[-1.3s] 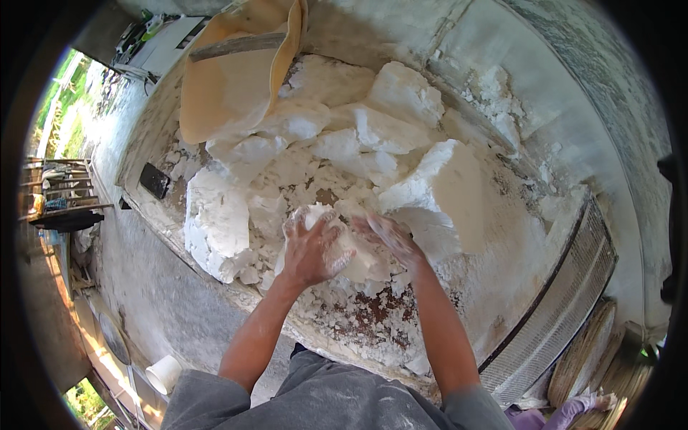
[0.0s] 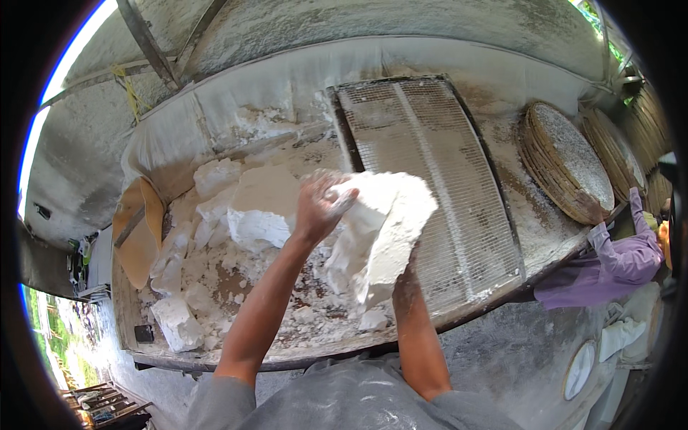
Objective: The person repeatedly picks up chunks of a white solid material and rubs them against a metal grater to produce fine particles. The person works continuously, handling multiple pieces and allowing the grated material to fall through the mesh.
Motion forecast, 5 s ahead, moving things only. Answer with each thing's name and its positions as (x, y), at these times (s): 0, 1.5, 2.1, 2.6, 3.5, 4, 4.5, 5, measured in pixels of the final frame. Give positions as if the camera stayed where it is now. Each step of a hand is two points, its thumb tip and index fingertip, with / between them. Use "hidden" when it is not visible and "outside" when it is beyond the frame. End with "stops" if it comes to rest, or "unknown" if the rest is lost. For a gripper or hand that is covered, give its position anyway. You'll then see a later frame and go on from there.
large white starch chunk: (382, 231) (424, 217) (388, 160) (370, 112) (389, 138) (385, 136) (377, 121) (400, 178)
left hand: (352, 193)/(344, 180) (407, 226)/(383, 207) (384, 153)/(372, 143) (374, 114)/(353, 97) (385, 126)/(372, 111) (378, 133)/(367, 119) (377, 119)/(356, 102) (398, 181)/(382, 159)
right hand: (422, 221)/(395, 211) (450, 208)/(453, 185) (406, 150)/(404, 148) (385, 116)/(383, 106) (386, 138)/(397, 119) (383, 133)/(386, 117) (378, 116)/(379, 102) (395, 170)/(393, 146)

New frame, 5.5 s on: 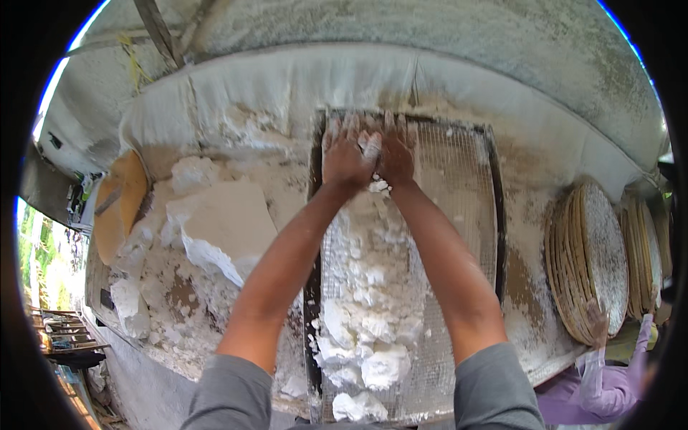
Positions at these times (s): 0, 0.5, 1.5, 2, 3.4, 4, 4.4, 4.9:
large white starch chunk: (372, 156) (375, 308) (358, 310) (369, 146) (369, 326) (381, 243) (363, 318) (371, 176)
left hand: (380, 147)/(360, 124) (367, 313)/(359, 261) (348, 309)/(342, 272) (363, 143)/(358, 123) (359, 335)/(355, 301) (365, 233)/(362, 215) (365, 334)/(347, 297) (377, 171)/(360, 146)
right hand: (369, 151)/(368, 132) (385, 298)/(391, 263) (359, 299)/(367, 268) (375, 144)/(378, 125) (381, 335)/(381, 303) (381, 241)/(381, 230) (361, 316)/(377, 288) (367, 180)/(376, 157)

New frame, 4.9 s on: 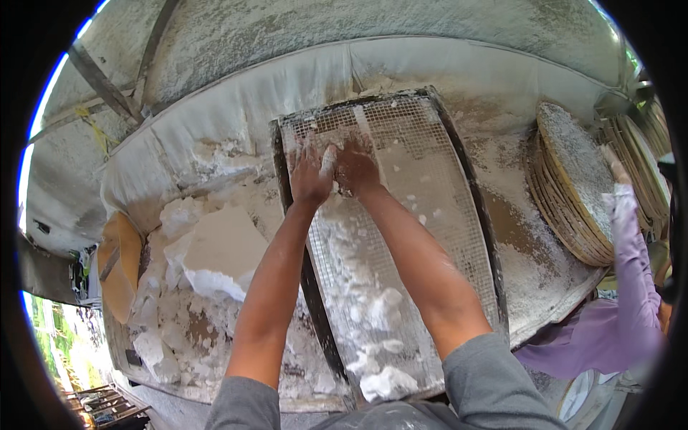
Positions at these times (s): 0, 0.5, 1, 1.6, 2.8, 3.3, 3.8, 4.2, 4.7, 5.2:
large white starch chunk: (335, 167) (368, 313) (330, 166) (366, 318) (381, 374) (337, 180) (383, 312) (382, 337) (374, 306) (366, 243)
left hand: (338, 160)/(318, 143) (368, 318)/(354, 287) (332, 155)/(318, 138) (366, 305)/(350, 284) (391, 383)/(354, 357) (349, 169)/(310, 148) (397, 328)/(372, 290) (392, 336)/(369, 309) (387, 311)/(359, 286) (369, 238)/(341, 214)
right hand: (334, 171)/(336, 148) (372, 305)/(368, 284) (333, 184)/(326, 158) (358, 301)/(358, 273) (386, 354)/(389, 319) (329, 176)/(330, 150) (380, 308)/(375, 279) (374, 326)/(377, 298) (372, 304)/(368, 277) (358, 242)/(356, 211)

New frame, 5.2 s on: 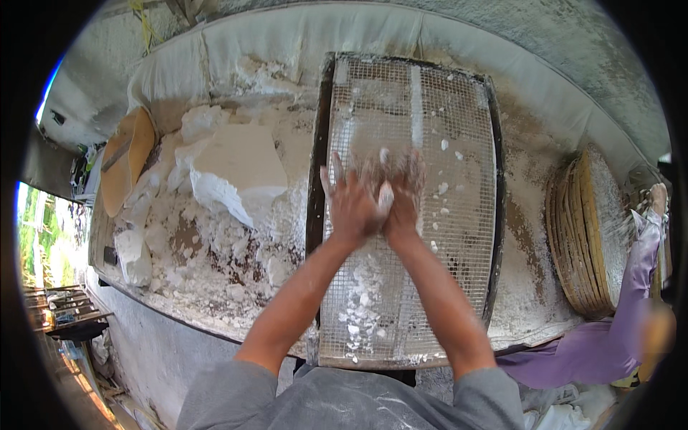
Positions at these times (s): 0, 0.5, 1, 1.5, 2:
left hand: (387, 189)/(368, 157) (382, 305)/(362, 268) (408, 129)/(387, 101) (396, 246)/(380, 202) (327, 311)/(313, 269)
right hand: (374, 190)/(382, 161) (379, 293)/(394, 263) (421, 120)/(438, 93) (385, 209)/(394, 174) (361, 219)/(379, 191)

